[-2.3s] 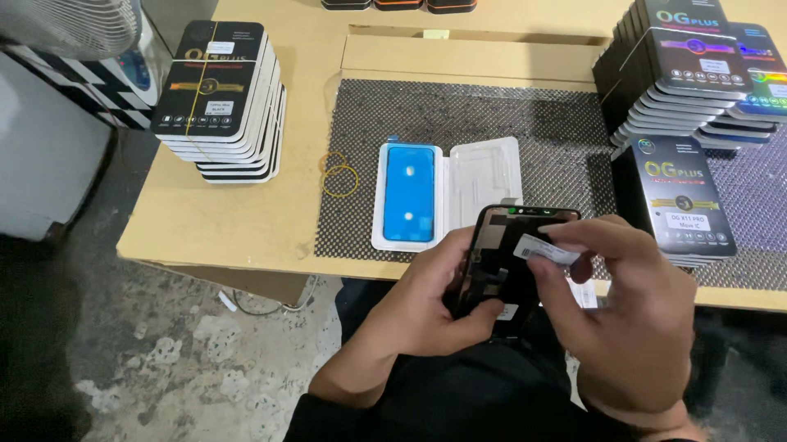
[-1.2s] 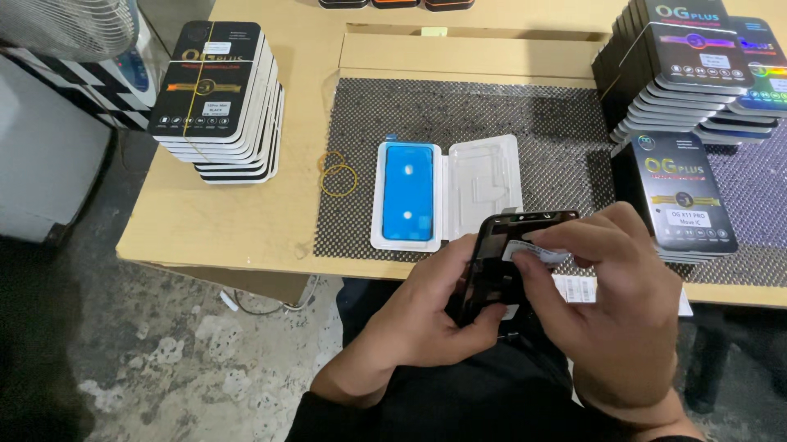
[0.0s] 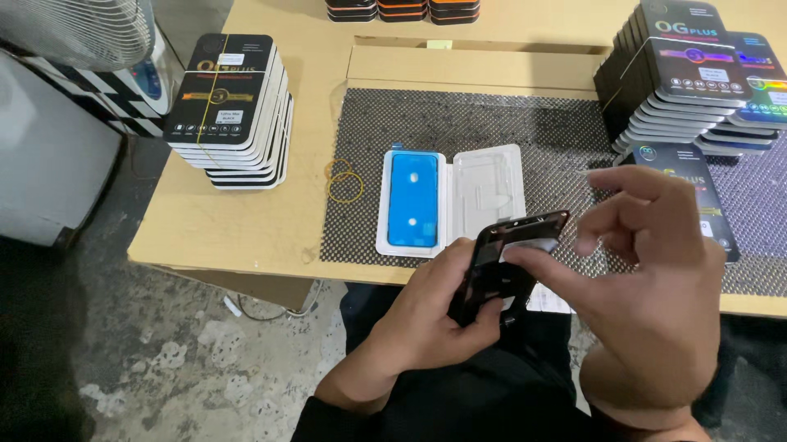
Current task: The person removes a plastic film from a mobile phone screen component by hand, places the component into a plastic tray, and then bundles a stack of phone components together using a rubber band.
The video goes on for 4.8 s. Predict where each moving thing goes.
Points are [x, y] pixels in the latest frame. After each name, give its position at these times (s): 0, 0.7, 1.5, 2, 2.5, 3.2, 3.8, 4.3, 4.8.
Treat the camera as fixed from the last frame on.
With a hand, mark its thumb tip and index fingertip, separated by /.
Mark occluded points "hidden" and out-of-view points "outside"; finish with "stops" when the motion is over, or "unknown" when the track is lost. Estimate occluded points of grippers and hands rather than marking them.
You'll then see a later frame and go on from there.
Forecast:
black phone screen with OG Plus film: [504, 273] [521, 280] [504, 247] [471, 200] [457, 228] [468, 174] [486, 201] stops
white barcode sticker: [529, 249] [537, 264] [516, 211] [472, 162] [461, 179] hidden hidden hidden hidden
left hand: [497, 302]/[506, 249] [508, 318]/[517, 255] [497, 272]/[492, 209] [471, 221]/[453, 167] [476, 223]/[492, 175] [443, 180]/[435, 149] [472, 192]/[471, 178] stops
right hand: [513, 255]/[603, 184] [531, 244]/[606, 159] [541, 255]/[583, 202] [509, 257]/[523, 207] [484, 275]/[483, 257] [522, 261]/[532, 224] [500, 263]/[507, 235] stops

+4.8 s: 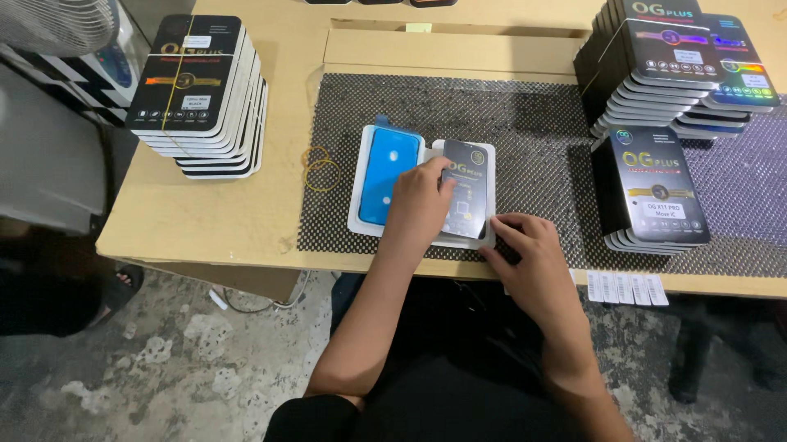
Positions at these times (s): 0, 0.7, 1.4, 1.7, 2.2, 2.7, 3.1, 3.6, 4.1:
black phone screen with OG Plus film: [465, 189] [470, 188] [507, 186] [545, 194] [559, 200] [557, 201] [554, 201] [544, 202] [589, 191]
left hand: [450, 178]/[449, 164] [458, 197]/[452, 165] [472, 244]/[467, 160] [488, 244]/[487, 183] [496, 229]/[498, 219] [492, 223]/[497, 216] [500, 226]/[502, 199] [478, 207]/[492, 205] [510, 222]/[510, 204]
right hand: [480, 249]/[487, 220] [483, 251]/[491, 222] [561, 229]/[519, 208] [540, 232]/[534, 205] [544, 246]/[544, 220] [539, 249]/[542, 223] [538, 246]/[539, 217] [541, 245]/[540, 222] [567, 231]/[577, 201]

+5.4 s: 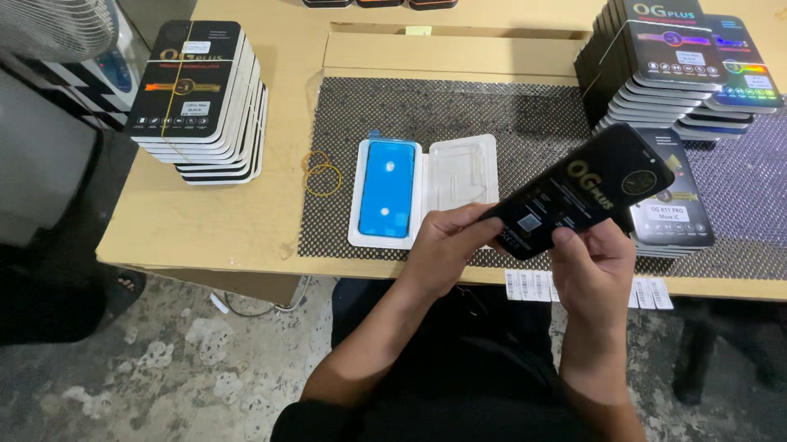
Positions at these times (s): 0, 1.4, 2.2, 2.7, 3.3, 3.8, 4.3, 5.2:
black phone screen with OG Plus film: [578, 192] [543, 199] [454, 184] [468, 194] stops
left hand: [502, 223]/[509, 205] [480, 213]/[496, 185] [444, 196]/[427, 151] [463, 193]/[453, 156] [461, 190]/[453, 148] [459, 191]/[450, 150] [463, 192]/[453, 157] [466, 244]/[464, 209]
right hand: [562, 236]/[566, 208] [538, 229]/[530, 207] [490, 242]/[490, 214] [486, 249]/[486, 216] stops

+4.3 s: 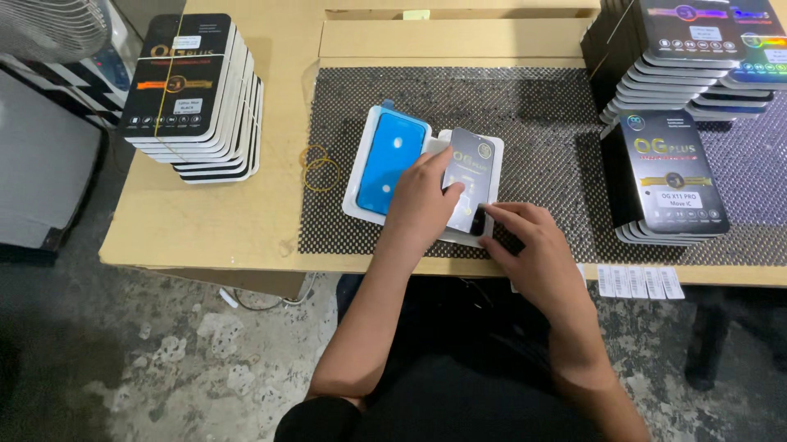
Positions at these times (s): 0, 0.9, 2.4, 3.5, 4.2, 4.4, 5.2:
left hand: [461, 183]/[451, 146] [464, 237]/[462, 201] [409, 245]/[429, 185] [421, 237]/[436, 226] [442, 246]/[451, 219] stops
right hand: [482, 240]/[482, 207] [483, 243]/[483, 210] [481, 242]/[472, 218] [479, 243]/[470, 224] [492, 198]/[490, 187] [512, 158]/[493, 145] [488, 160]/[456, 145]

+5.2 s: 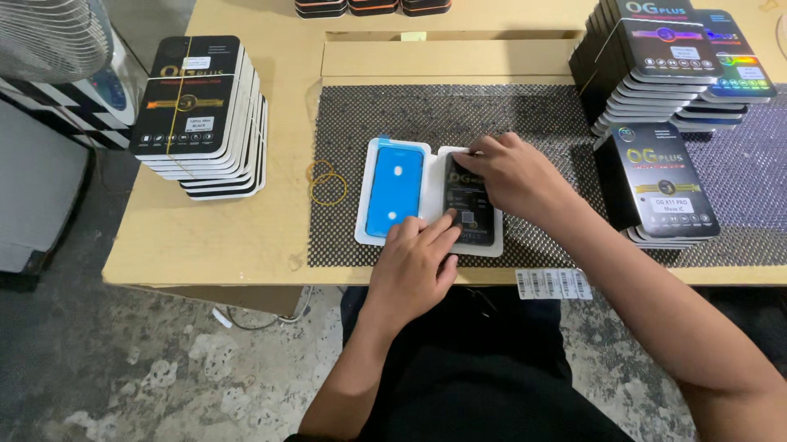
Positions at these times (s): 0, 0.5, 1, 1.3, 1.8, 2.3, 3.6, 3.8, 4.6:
left hand: [452, 262]/[460, 232] [454, 262]/[459, 233] [454, 261]/[457, 235] [455, 260]/[460, 232] [456, 259]/[464, 229] [453, 255]/[458, 234] [492, 244]/[457, 200] [487, 236]/[455, 192] [475, 235]/[444, 193]
right hand: [490, 175]/[458, 161] [492, 180]/[461, 170] [490, 181]/[456, 170] [493, 172]/[462, 155] [496, 178]/[464, 164] [508, 196]/[468, 189] [496, 262]/[484, 234] [495, 261]/[483, 227] [510, 245]/[493, 222]

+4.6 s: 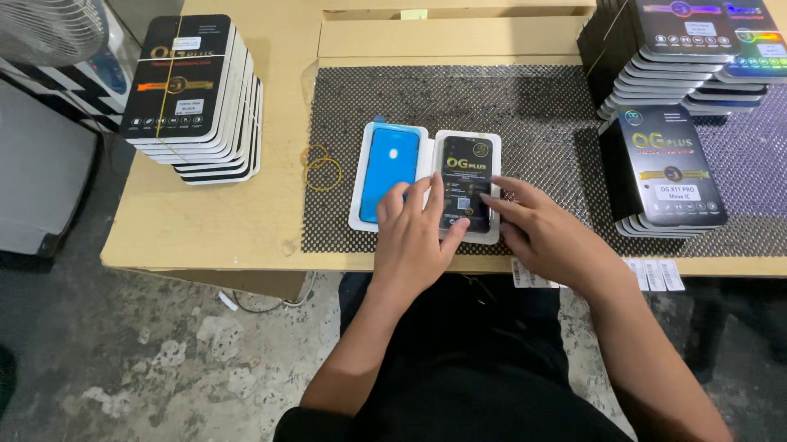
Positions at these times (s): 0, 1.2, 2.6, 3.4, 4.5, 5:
left hand: [467, 221]/[437, 177] [457, 226]/[432, 172] [440, 240]/[422, 188] [439, 239]/[420, 189] [438, 239]/[434, 235] [436, 238]/[436, 223]
right hand: [503, 231]/[487, 207] [517, 187]/[492, 151] [469, 245]/[446, 213] [468, 251]/[460, 240] [477, 231]/[449, 221] [479, 228]/[451, 219]

